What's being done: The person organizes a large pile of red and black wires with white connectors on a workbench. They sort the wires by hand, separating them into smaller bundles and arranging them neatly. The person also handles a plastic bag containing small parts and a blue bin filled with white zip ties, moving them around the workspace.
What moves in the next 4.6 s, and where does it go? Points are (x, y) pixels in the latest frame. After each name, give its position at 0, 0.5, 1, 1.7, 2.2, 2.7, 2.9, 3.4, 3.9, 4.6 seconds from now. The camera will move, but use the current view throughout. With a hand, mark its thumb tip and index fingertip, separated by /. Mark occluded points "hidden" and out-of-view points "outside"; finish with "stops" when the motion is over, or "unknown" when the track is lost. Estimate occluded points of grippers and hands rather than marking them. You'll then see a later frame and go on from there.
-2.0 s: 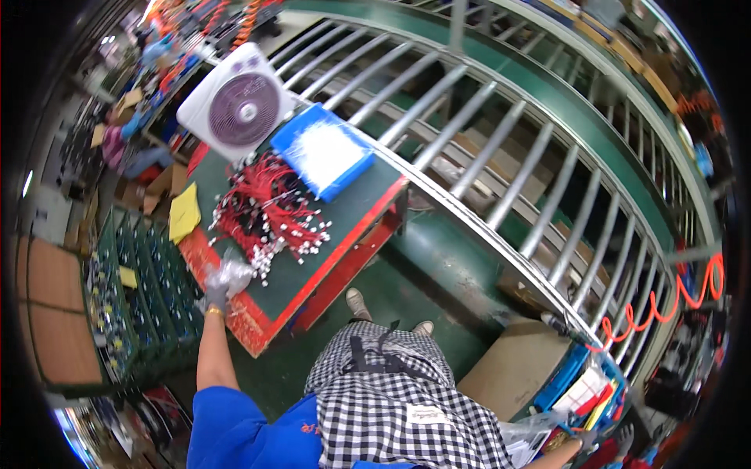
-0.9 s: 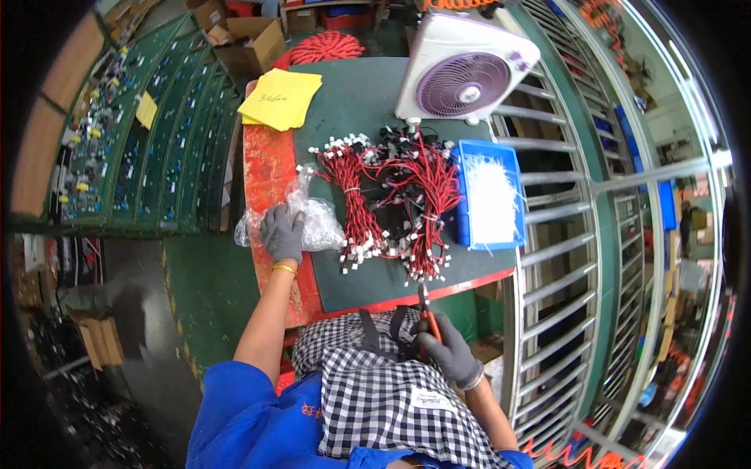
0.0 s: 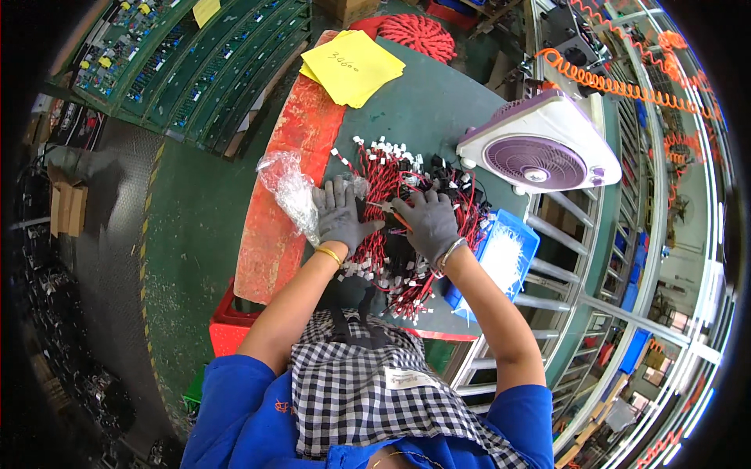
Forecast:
crumpled clear plastic bag: (293, 192) (293, 191) (291, 192) (313, 208) stops
orange-handled wire cutters: (393, 213) (389, 214) (428, 241) (441, 223) (426, 243) (417, 254) (420, 293) (454, 287) (454, 288) (445, 291)
left hand: (381, 225)/(346, 181) (381, 224)/(345, 180) (381, 222)/(354, 178) (402, 212)/(399, 187) (410, 251)/(398, 202) (408, 249)/(397, 201) (407, 249)/(397, 200) (432, 272)/(422, 247) (434, 272)/(419, 254) (436, 277)/(422, 256)
right hand: (412, 222)/(399, 201) (407, 225)/(394, 206) (438, 256)/(430, 237) (452, 240)/(449, 215) (438, 255)/(431, 236) (429, 267)/(421, 249) (434, 299)/(423, 282) (460, 299)/(465, 276) (457, 294)/(463, 274) (442, 309)/(453, 286)

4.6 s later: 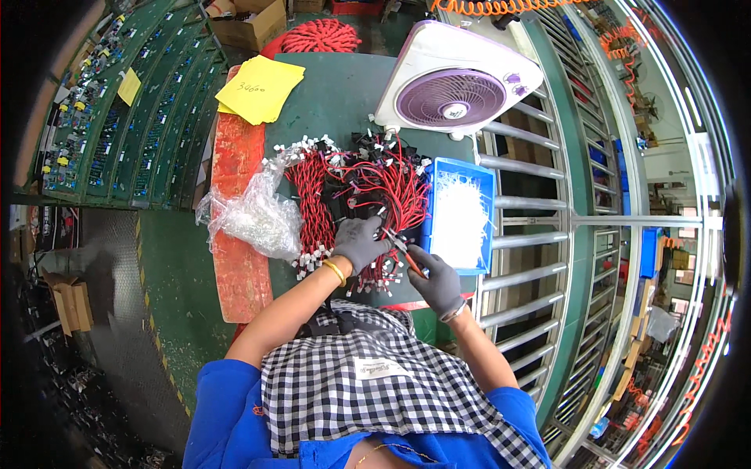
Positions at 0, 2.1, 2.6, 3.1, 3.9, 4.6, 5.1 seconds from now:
orange-handled wire cutters: (406, 254) (391, 285) (402, 277) (396, 284) stops
bundle of red wires with white connectors: (391, 202) (388, 203) (379, 211) stops
white zip tie: (390, 232) (390, 232) (390, 232) (400, 238) (414, 246) (407, 252) (407, 252)
left hand: (394, 244)/(376, 230) (383, 233)/(382, 228) (364, 219)/(374, 220) (369, 222)/(375, 218) (299, 183)/(302, 179) (293, 202)/(293, 196) (342, 238)/(339, 234)
right hand: (411, 272)/(413, 247) (396, 284)/(395, 260) (393, 289)/(406, 273) (390, 225)/(381, 216) (428, 245)/(424, 241) (437, 263)/(433, 256) (419, 266)/(413, 259)

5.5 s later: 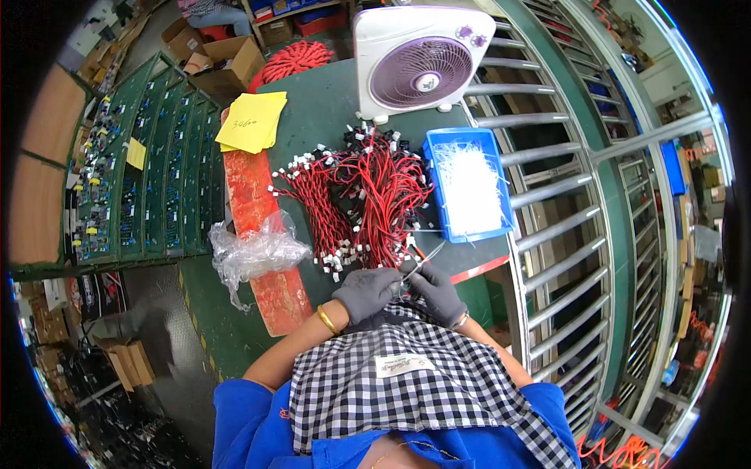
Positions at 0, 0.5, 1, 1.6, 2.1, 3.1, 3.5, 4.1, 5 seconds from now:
bundle of red wires with white connectors: (385, 197) (385, 197) (385, 197) (385, 197) (385, 197) (333, 120) (373, 179) (400, 200) (400, 200)
white zip tie: (425, 231) (425, 231) (421, 225) (442, 286) (486, 299) (482, 318) (482, 319) (485, 325) (469, 281)
white zip tie: (422, 263) (452, 310) (472, 334) (502, 300) (498, 302) (492, 321) (492, 324) (495, 327) (485, 299)
left hand: (399, 285)/(396, 279) (411, 285)/(414, 271) (428, 245)/(429, 241) (425, 265)/(431, 260) (444, 221)/(446, 207) (322, 89)/(320, 69) (361, 159)/(344, 122) (345, 206)/(342, 201) (454, 323)/(460, 318)
right hand: (411, 275)/(402, 273) (437, 311)/(429, 310) (460, 334)/(452, 331) (484, 302)/(474, 298) (478, 308)/(468, 307) (473, 325)/(464, 322) (472, 326)/(464, 322) (474, 331)/(466, 328) (468, 309)/(456, 302)

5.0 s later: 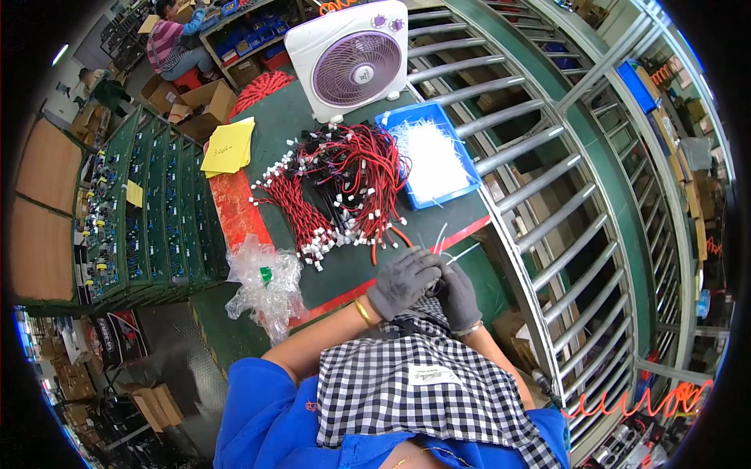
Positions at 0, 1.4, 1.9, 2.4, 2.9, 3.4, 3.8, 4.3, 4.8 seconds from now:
crumpled clear plastic bag: (265, 284) (265, 284) (265, 284) (265, 284) (265, 284) (265, 284) (265, 284) (265, 284) (255, 263)
white zip tie: (440, 238) (496, 286) (520, 355) (575, 379) hidden hidden hidden hidden hidden
white zip tie: (462, 253) (503, 294) (527, 368) (578, 382) (553, 378) hidden hidden hidden hidden
left hand: (433, 281)/(437, 274) (337, 193)/(334, 175) (331, 188)/(327, 170) (339, 188)/(332, 172) (395, 224)/(392, 209) (423, 235)/(421, 220) (418, 262)/(422, 247) (329, 300)/(303, 290) (292, 288)/(267, 260)
right hand: (446, 267)/(434, 263) (492, 301)/(485, 299) (515, 365)/(507, 360) (573, 377)/(567, 377) (545, 377)/(541, 379) (545, 376)/(543, 373) (578, 360)/(578, 360) (611, 307)/(610, 305) (555, 252)/(556, 245)

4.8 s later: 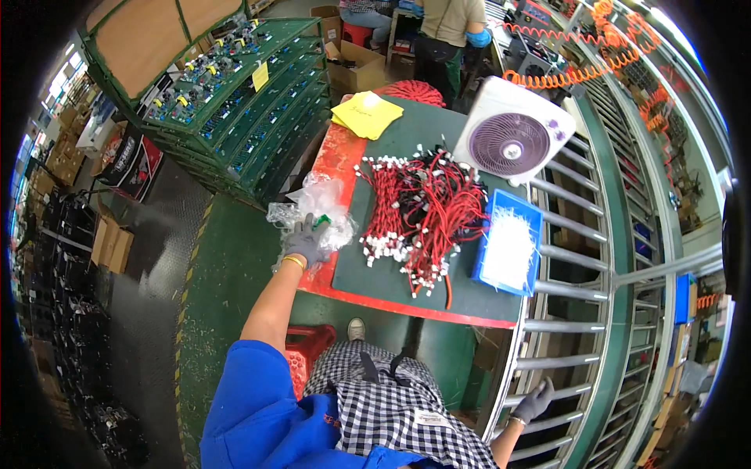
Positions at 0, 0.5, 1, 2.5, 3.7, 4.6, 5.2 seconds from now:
crumpled clear plastic bag: (313, 216) (315, 256) (239, 294) (146, 236) (102, 189) (160, 106) (193, 80)
left hand: (326, 260)/(325, 222) (326, 284)/(322, 266) (245, 313)/(245, 297) (140, 249)/(151, 248) (108, 199)/(113, 195) (125, 125)/(129, 125) (161, 94)/(164, 94)
right hand: (543, 385)/(547, 380) (491, 289)/(492, 281) (353, 262)/(349, 257) (157, 236)/(159, 238) (104, 191)/(103, 184) (162, 108)/(167, 106) (192, 129)/(198, 134)

